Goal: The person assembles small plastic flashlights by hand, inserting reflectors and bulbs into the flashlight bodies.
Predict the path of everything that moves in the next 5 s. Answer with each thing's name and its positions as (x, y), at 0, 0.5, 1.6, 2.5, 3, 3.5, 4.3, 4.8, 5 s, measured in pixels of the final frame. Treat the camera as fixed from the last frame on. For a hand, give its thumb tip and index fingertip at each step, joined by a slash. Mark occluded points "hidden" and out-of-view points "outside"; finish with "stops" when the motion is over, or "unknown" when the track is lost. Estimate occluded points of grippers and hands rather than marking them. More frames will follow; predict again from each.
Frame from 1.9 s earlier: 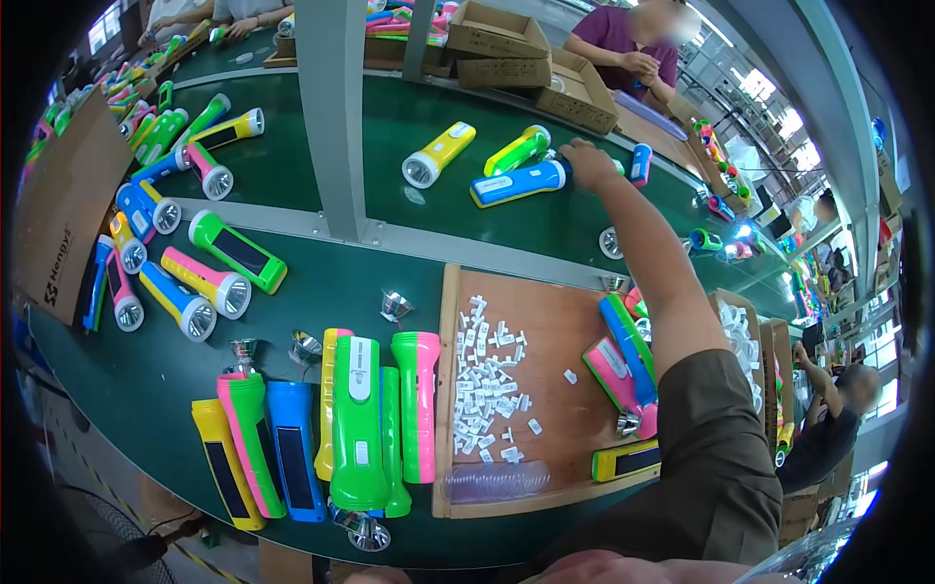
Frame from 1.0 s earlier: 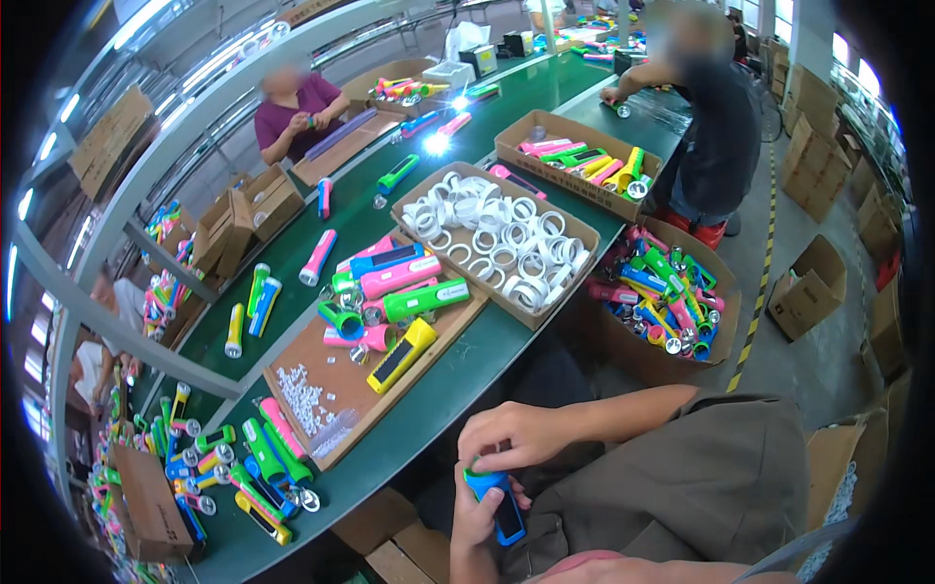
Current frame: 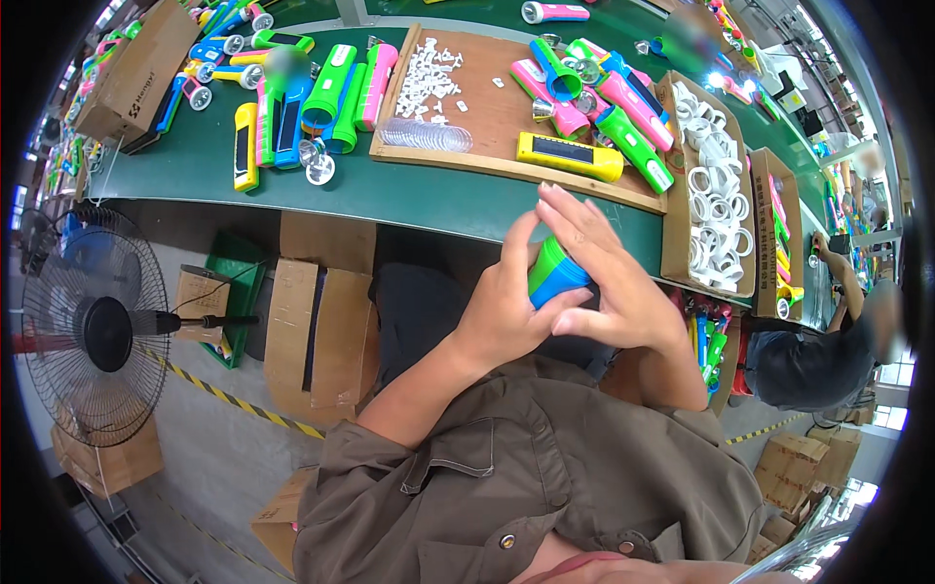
blue and green flashlight: (557, 277) (547, 284) (493, 314) (499, 311) (495, 329) (474, 293) (575, 234) (570, 191) (559, 234)
silver reflector: (565, 243) (560, 264) (499, 291) (506, 276) (494, 268) (480, 258) (586, 214) hidden hidden
white plastic ring: hidden hidden hidden hidden hidden (732, 170) (583, 189) (583, 167) (594, 165)
clear plastic lens: hidden hidden (448, 140) (515, 272) (517, 287) (491, 256) (596, 211) hidden hidden
left hand: (583, 294)/(546, 218) (571, 296)/(553, 243) (509, 340)/(488, 290) (519, 319)/(492, 269) (516, 336)/(501, 280) (499, 301)/(481, 252) (592, 262)/(587, 202) (604, 217)/(587, 174) (612, 244)/(617, 209)
right hand: (550, 321)/(544, 209) (564, 295)/(576, 262) (450, 145)/(454, 112) (530, 306)/(521, 279) (515, 324)/(522, 291) (720, 166)/(736, 151) (571, 236)/(574, 151) (566, 210)/(573, 133) (589, 205)/(581, 130)

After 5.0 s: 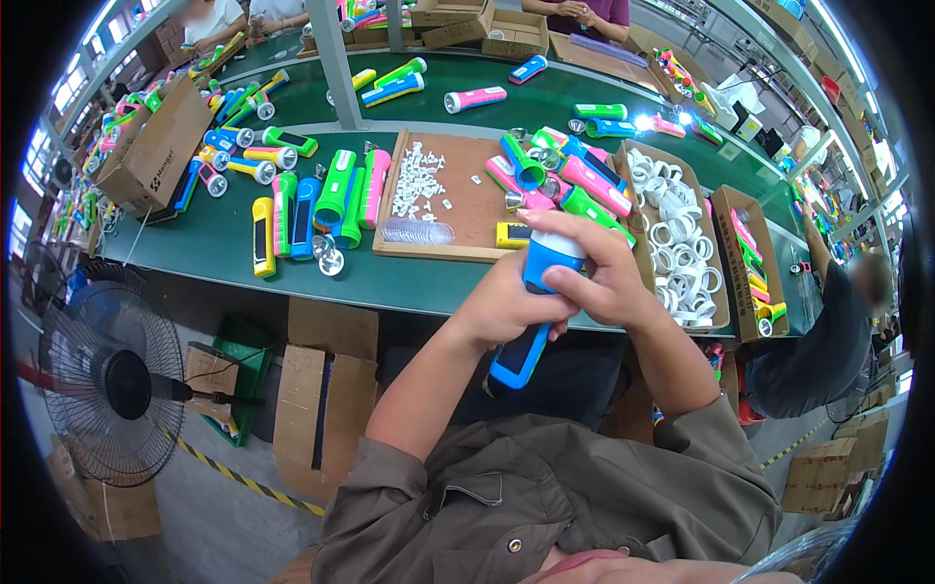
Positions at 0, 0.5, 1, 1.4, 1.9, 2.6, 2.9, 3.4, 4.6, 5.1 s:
blue and green flashlight: (535, 307) (547, 278) (530, 250) (527, 240) (505, 171) (492, 97) stops
blue and green flashlight: (522, 159) (522, 159) (522, 159) (522, 159) (522, 159) (529, 166) (511, 151) (519, 321) (526, 348) (523, 395)
silver reflector: hidden hidden hidden hidden hidden hidden (557, 233) (567, 312) (532, 321) (525, 358)
white plastic ring: (557, 244) (552, 227) (548, 212) (553, 193) (538, 126) (470, 102) stops
left hand: (572, 305)/(575, 277) (569, 274)/(561, 236) (545, 260)/(534, 209) (547, 243)/(540, 217) (489, 276)/(437, 215) (416, 376)/(409, 362) (439, 309)/(421, 258) (525, 342)/(506, 304) (538, 362)/(527, 314) (537, 400)/(522, 355)
right hand: (547, 277)/(534, 220) (535, 205)/(504, 216) (524, 182)/(485, 190) (543, 159)/(506, 167) (505, 130)/(512, 130) (521, 153)/(527, 133) (505, 150)/(496, 128) (551, 306)/(544, 286) (540, 351)/(546, 283) (534, 383)/(538, 362)

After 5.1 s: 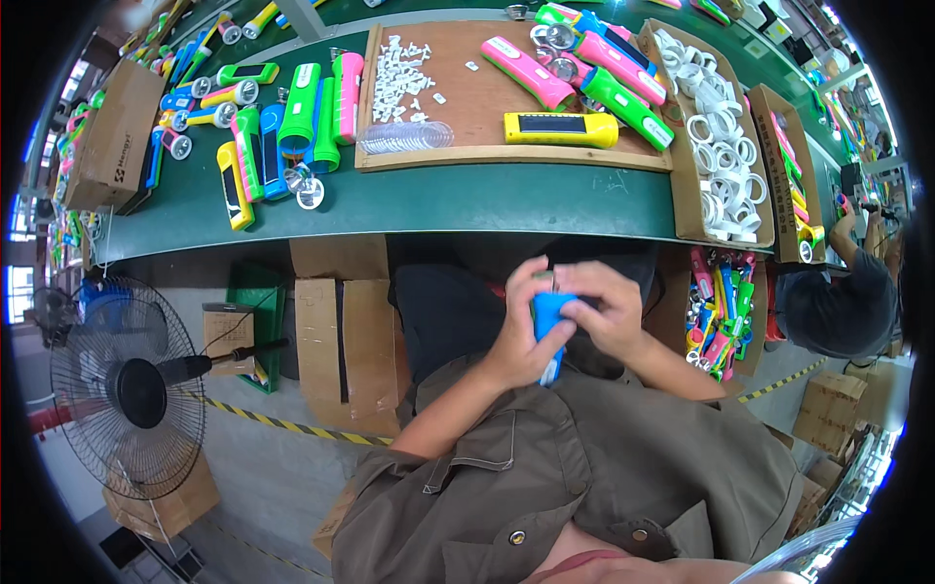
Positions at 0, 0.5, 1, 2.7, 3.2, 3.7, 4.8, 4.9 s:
blue and green flashlight: (552, 324) (454, 281) (428, 333) (535, 325) (517, 322) (520, 303) (530, 211) (528, 212)
silver reflector: (552, 279) (452, 241) (422, 298) hidden (522, 295) (528, 275) hidden hidden
white plastic ring: hidden hidden hidden hidden (736, 149) (743, 133) (564, 167) (554, 167)
clear plastic lens: hidden hidden (437, 132) (547, 288) (523, 294) (528, 273) hidden hidden
left hand: (568, 327)/(548, 276) (482, 287)/(436, 248) (446, 332)/(408, 300) (541, 329)/(524, 275) (522, 333)/(515, 295) (532, 315)/(518, 277) (592, 224)/(542, 184) (573, 216)/(522, 151)
right hand: (564, 308)/(567, 285) (463, 152)/(462, 141) (437, 141)/(436, 114) (548, 325)/(548, 291) (733, 147)/(737, 157) (741, 144)/(743, 136) (555, 212)/(519, 109) (546, 214)/(508, 117)

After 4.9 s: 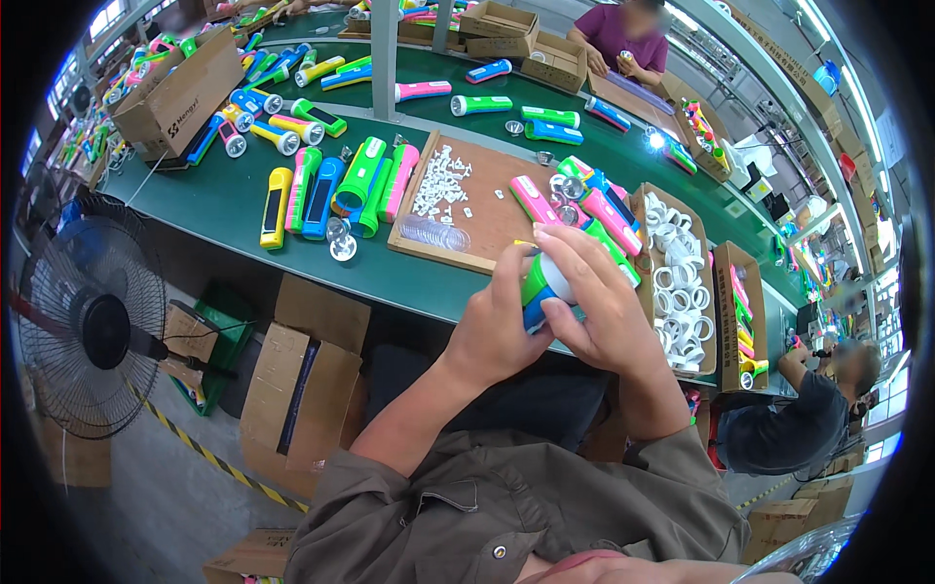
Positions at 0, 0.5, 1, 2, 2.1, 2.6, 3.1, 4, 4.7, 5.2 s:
blue and green flashlight: (541, 296) (520, 328) (529, 275) (544, 257) (541, 250) (548, 255) (533, 239) (551, 255) (472, 382) (523, 226)
white plastic ring: (558, 276) (556, 265) (538, 254) hidden hidden hidden hidden (579, 236) (566, 219) (558, 208)
left hand: (558, 317)/(541, 262) (558, 334)/(559, 305) (537, 298)/(526, 261) (539, 279)/(529, 239) (525, 267)/(515, 235) (530, 264)/(528, 228) (517, 242)/(521, 217) (548, 282)/(542, 222) (519, 340)/(539, 303) (519, 238)/(506, 214)
right hand: (543, 308)/(541, 237) (539, 299)/(526, 243) (526, 286)/(525, 228) (533, 214)/(490, 221) (545, 198)/(499, 181) (548, 209)/(516, 201) (543, 169)/(506, 199) (565, 210)/(552, 163) (518, 412)/(475, 385) (585, 134)/(522, 152)

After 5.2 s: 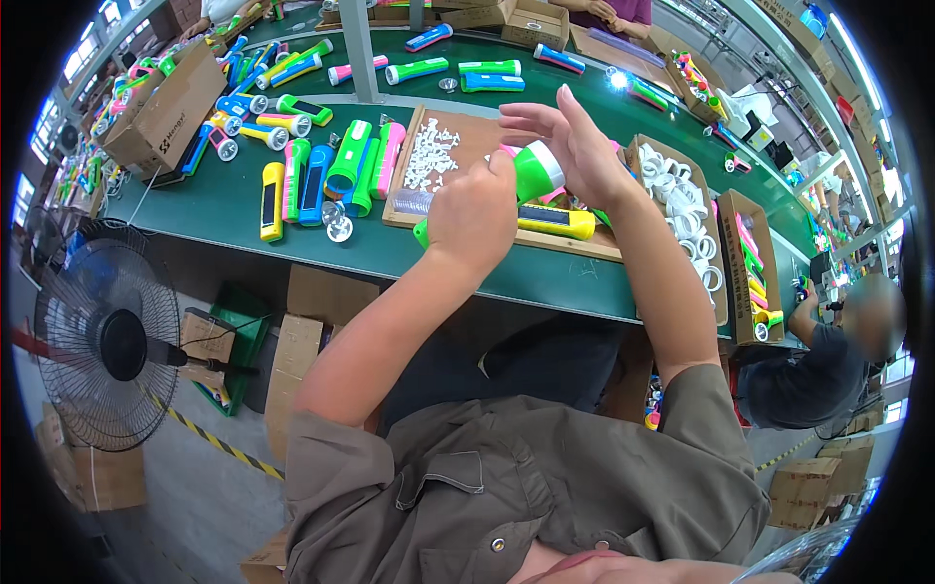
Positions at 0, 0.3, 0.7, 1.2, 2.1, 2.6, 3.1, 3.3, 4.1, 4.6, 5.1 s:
blue and green flashlight: (511, 185) (496, 286) (487, 184) (494, 178) (518, 278) (506, 240) (506, 256) (497, 257) (508, 246) (499, 252) (506, 260)
white plastic ring: (545, 165) hidden hidden hidden hidden (505, 204) (514, 218) (500, 223) (578, 196) (639, 185) (638, 189)
clear plastic lens: hidden hidden hidden hidden hidden hidden hidden hidden (541, 193) (596, 165) (597, 164)
left hand: (510, 198)/(493, 175) (511, 296)/(533, 239) (493, 202)/(487, 162) (501, 199)/(499, 131) (524, 307)/(545, 229) (511, 249)/(495, 206) (527, 268)/(522, 229) (525, 271)/(519, 236) (526, 267)/(516, 223) (519, 276)/(508, 231) (527, 282)/(517, 239)
right hand: (560, 87)/(501, 113) (522, 238)/(482, 238) (482, 118)/(484, 164) (483, 122)/(476, 148) (525, 252)/(509, 244) (495, 193)/(498, 144) (480, 231)/(493, 171) (475, 232)/(485, 210) (549, 175)/(530, 172) (593, 178)/(598, 161) (607, 180)/(616, 162)

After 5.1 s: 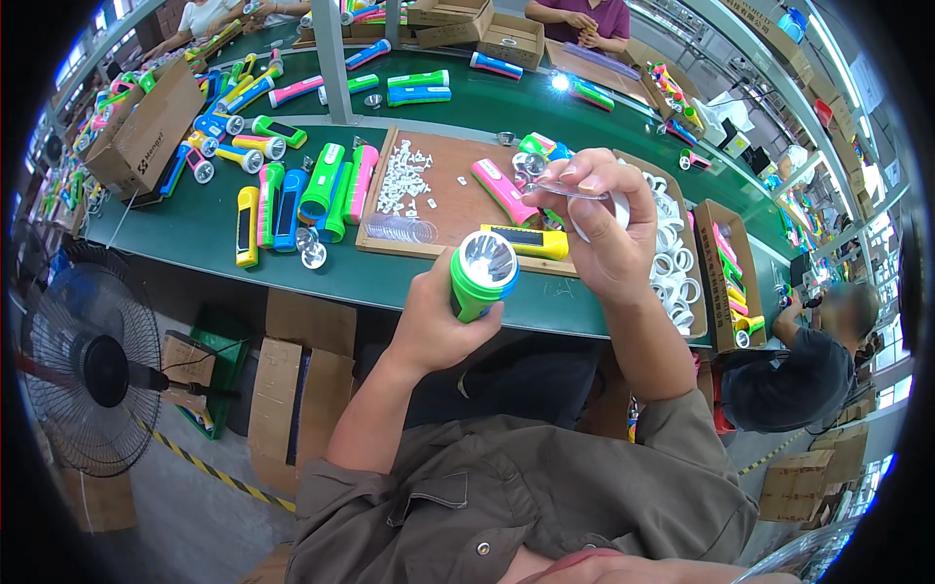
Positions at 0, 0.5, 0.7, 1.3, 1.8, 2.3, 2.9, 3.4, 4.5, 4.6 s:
blue and green flashlight: (478, 286) (501, 294) (509, 307) (515, 318) (523, 326) (511, 325) (506, 324) (501, 325) (512, 341) (515, 344)
silver reflector: (488, 260) (521, 286) (531, 307) (532, 320) (543, 329) (522, 322) (509, 318) (500, 319) (501, 345) (505, 350)
white plastic ring: (606, 213) (580, 233) (587, 243) (591, 250) (599, 249) (601, 254) (602, 254) (600, 250) (615, 271) (615, 271)
clear plastic lens: (564, 190) (541, 222) (544, 230) (555, 234) (561, 227) (562, 236) (562, 234) (562, 233) (563, 253) (563, 252)
left hand: (499, 306)/(487, 264) (521, 314)/(531, 227) (537, 321)/(538, 236) (546, 341)/(549, 246) (541, 332)/(551, 261) (545, 344)/(546, 250) (541, 353)/(541, 247) (546, 357)/(541, 246) (547, 355)/(541, 267) (549, 355)/(542, 269)
right hand: (575, 205)/(583, 187) (542, 227)/(541, 212) (541, 239)/(546, 218) (546, 251)/(552, 231) (565, 229)/(558, 209) (560, 244)/(558, 230) (559, 251)/(559, 230) (558, 243)/(561, 216) (564, 262)/(577, 246) (563, 265)/(576, 248)

